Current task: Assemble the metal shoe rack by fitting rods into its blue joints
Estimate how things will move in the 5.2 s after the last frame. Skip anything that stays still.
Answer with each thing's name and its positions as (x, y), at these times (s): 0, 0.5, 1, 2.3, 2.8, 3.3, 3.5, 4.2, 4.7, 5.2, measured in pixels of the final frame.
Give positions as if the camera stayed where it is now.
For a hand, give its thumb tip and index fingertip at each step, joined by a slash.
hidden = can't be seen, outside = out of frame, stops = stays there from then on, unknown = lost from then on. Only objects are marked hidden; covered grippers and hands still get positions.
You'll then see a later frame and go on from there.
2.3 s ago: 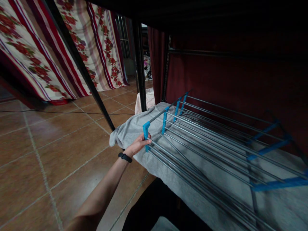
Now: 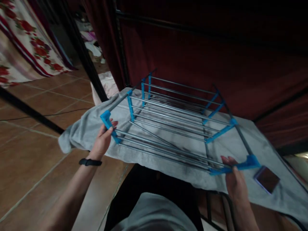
metal shoe rack with blue joints: (171, 127) (174, 127) (177, 128) (177, 127) (178, 126) (177, 126) (177, 126) (170, 124) (171, 119) (173, 118)
right hand: (234, 167)/(230, 160) (182, 180)/(175, 171) (166, 161)/(161, 155) (165, 160)/(161, 156) (167, 161)/(162, 156) (167, 161)/(162, 155) (168, 161)/(162, 156) (167, 163)/(161, 155) (166, 159)/(162, 154) (210, 181)/(208, 176)

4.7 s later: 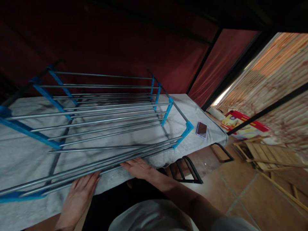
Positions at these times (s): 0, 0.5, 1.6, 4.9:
left hand: (96, 185)/(100, 172) (95, 183)/(99, 173) (95, 182)/(99, 173) (114, 161)/(121, 146)
right hand: (127, 168)/(120, 165) (171, 159)/(169, 156) (174, 152)/(173, 149) unknown

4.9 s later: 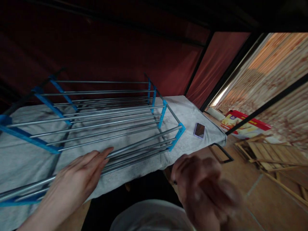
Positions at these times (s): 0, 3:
metal shoe rack with blue joints: (113, 125) (103, 135)
left hand: (106, 163)/(114, 148) (110, 165)/(117, 154)

